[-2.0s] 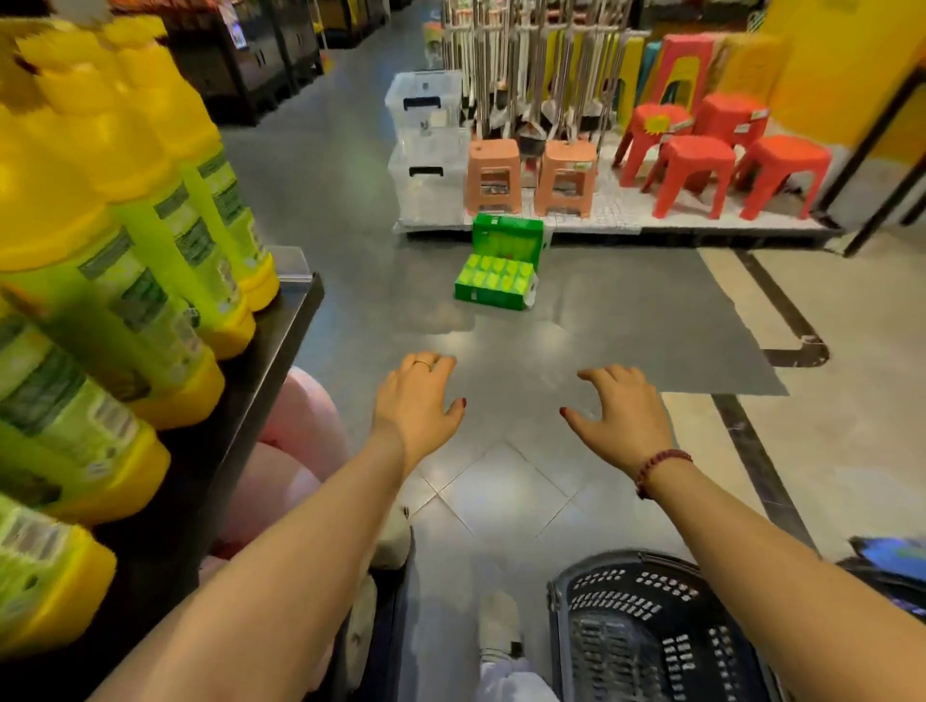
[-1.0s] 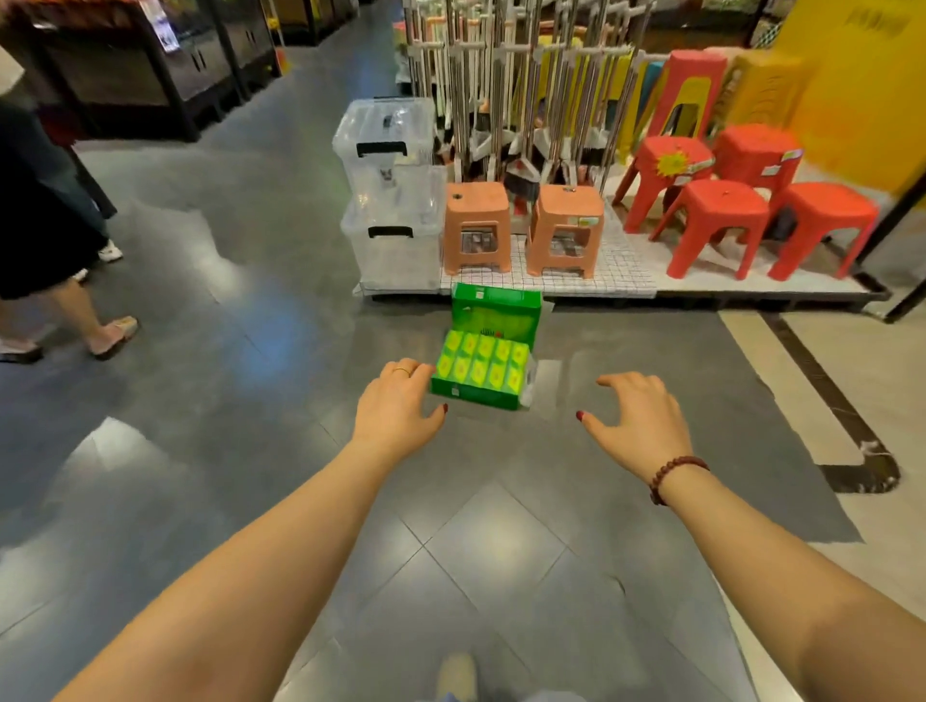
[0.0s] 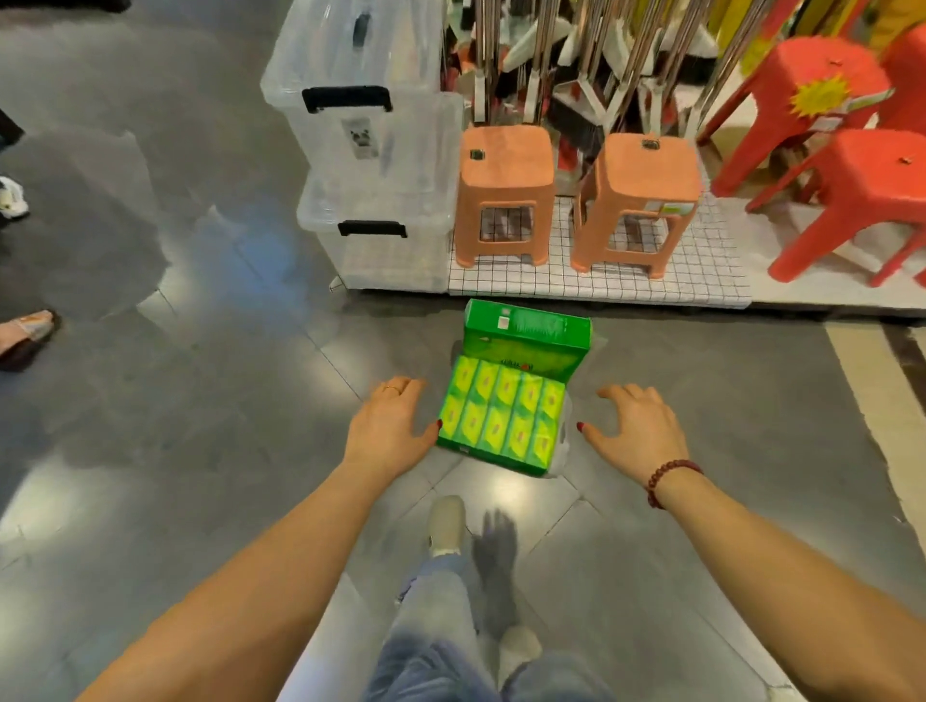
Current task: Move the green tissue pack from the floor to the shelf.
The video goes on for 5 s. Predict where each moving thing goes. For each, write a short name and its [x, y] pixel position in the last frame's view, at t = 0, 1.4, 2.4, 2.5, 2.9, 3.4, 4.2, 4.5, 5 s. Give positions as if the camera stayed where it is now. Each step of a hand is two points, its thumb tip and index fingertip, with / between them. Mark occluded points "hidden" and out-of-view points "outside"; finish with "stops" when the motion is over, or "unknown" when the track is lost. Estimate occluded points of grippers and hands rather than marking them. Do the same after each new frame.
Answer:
green tissue pack showing ten small packets: [502, 414] [501, 409] [564, 403] [575, 407] [647, 495] outside hidden hidden hidden
left hand: [438, 416]/[423, 375] [466, 400]/[463, 397] [514, 365]/[505, 364] [521, 360]/[516, 357] [601, 391]/[610, 378] outside unknown
right hand: [580, 419]/[599, 388] [534, 413]/[545, 418] [636, 423]/[653, 439] [655, 434]/[671, 456] [747, 623]/[764, 667] outside unknown

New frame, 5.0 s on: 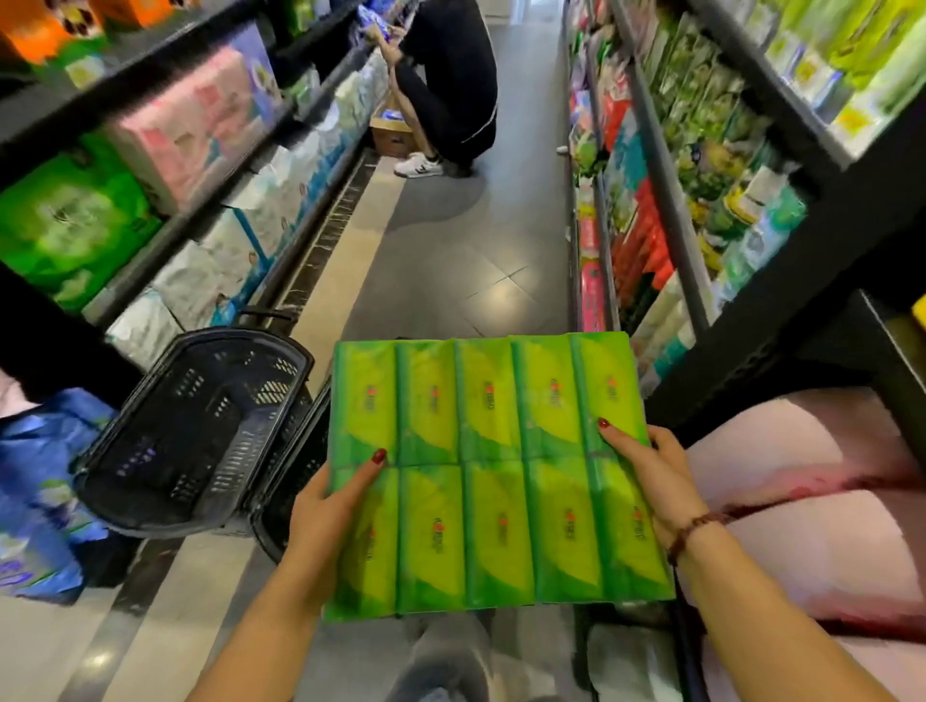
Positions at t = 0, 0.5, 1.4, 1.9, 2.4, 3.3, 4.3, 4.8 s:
green tissue pack showing ten small packets: [495, 466] [469, 291] [471, 166] [407, 113] [334, 91] [61, 32] outside outside
left hand: [383, 455]/[376, 453] [385, 285]/[376, 294] [413, 157]/[406, 164] [359, 114]/[348, 127] [310, 84]/[295, 110] outside outside outside
right hand: [598, 424]/[612, 429] [541, 256]/[549, 263] [522, 143]/[530, 152] [436, 76]/[442, 94] [339, 62]/[338, 76] [98, 0]/[85, 3] outside outside

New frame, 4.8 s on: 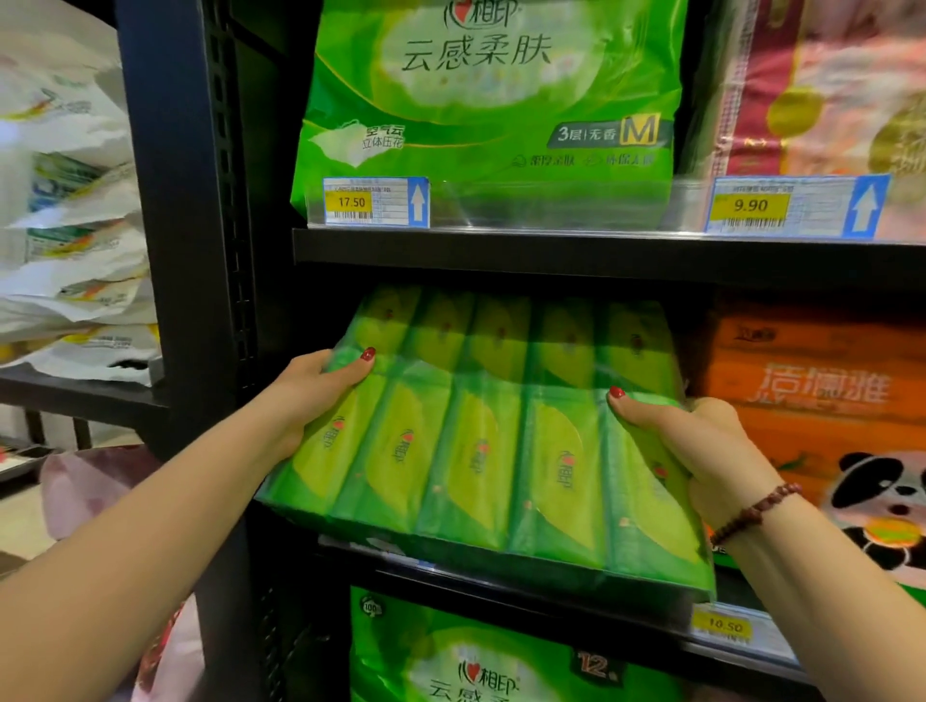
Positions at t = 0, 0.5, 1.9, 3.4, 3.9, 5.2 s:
green tissue pack showing ten small packets: [489, 427] [504, 390] [500, 395] hidden hidden hidden
left hand: [378, 355]/[379, 370] [396, 344]/[388, 340] [439, 448]/[398, 346] unknown
right hand: [592, 398]/[629, 411] [595, 355]/[631, 378] [551, 463]/[584, 371] unknown

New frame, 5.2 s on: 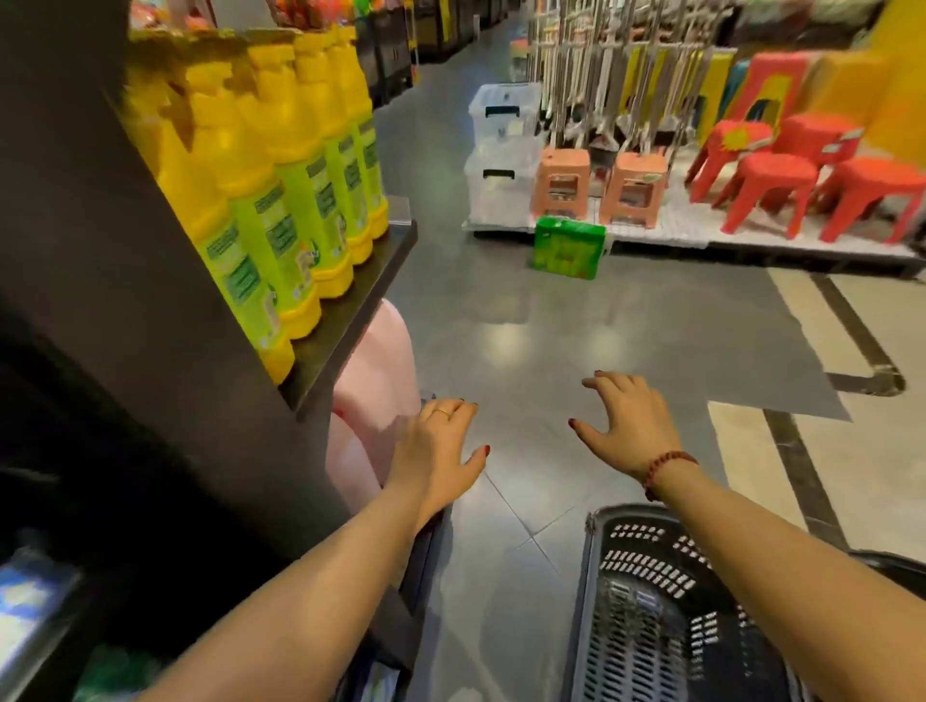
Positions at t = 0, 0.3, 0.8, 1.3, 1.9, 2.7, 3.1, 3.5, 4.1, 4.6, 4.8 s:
green tissue pack with large heart logo: [569, 248] [569, 248] [569, 248] [569, 248] [569, 248] [569, 248] [569, 248] [569, 248] [564, 244] [572, 234] [570, 223]
left hand: [483, 453]/[469, 419] [508, 381]/[499, 350] [546, 276]/[537, 259] [552, 205]/[544, 195] [550, 163]/[541, 158] [553, 145]/[545, 144] [556, 165]/[545, 168] [563, 208]/[556, 215] [571, 249]/[564, 257] [563, 236]/[555, 247] [557, 226]/[548, 239]
right hand: [568, 416]/[584, 377] [580, 364]/[597, 334] [614, 272]/[626, 257] [618, 209]/[629, 198] [615, 160]/[623, 153] [588, 142]/[590, 139] [582, 159]/[580, 159] [575, 203]/[572, 203] [573, 238]/[569, 223] [579, 216]/[576, 214] [581, 195]/[577, 200]

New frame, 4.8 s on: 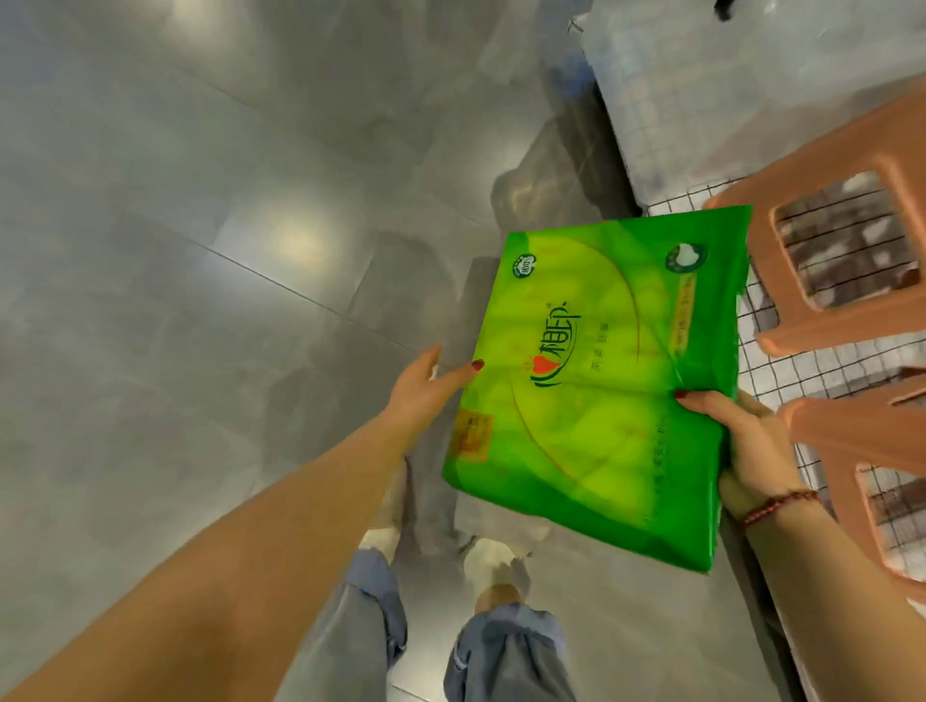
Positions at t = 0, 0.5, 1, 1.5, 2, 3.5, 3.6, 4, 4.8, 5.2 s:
green tissue pack with large heart logo: [596, 376] [505, 382] hidden hidden hidden hidden hidden hidden hidden hidden
left hand: [477, 364]/[444, 344] [132, 441]/[249, 477] unknown
right hand: [676, 403]/[679, 376] [799, 503]/[681, 413] unknown

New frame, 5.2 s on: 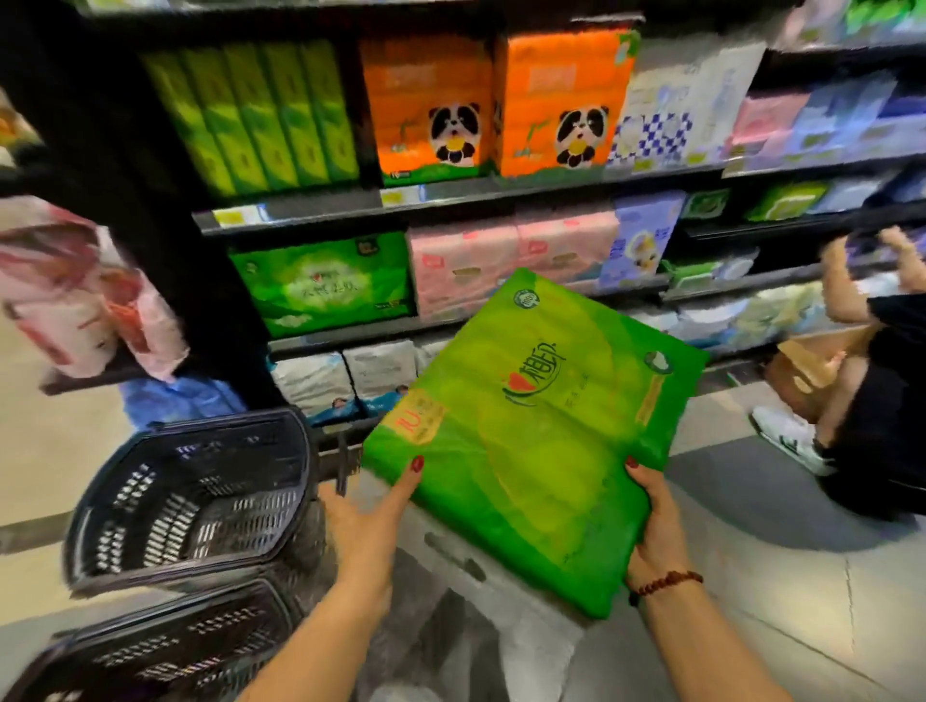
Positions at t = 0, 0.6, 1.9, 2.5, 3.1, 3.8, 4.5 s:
green tissue pack with large heart logo: [538, 431] [421, 295] [285, 158] [234, 76] [255, 77] [278, 132] [263, 134]
left hand: [423, 458]/[343, 465] [356, 327]/[343, 328] [176, 134]/[154, 138] [112, 93]/[93, 62] [147, 119]/[122, 93] [180, 141]/[157, 122] [223, 181]/[162, 109]
right hand: [620, 468]/[604, 446] [482, 318]/[482, 310] [374, 147]/[375, 163] [309, 90]/[332, 69] [325, 116]/[348, 75] [343, 154]/[349, 128] [314, 168]/[351, 107]

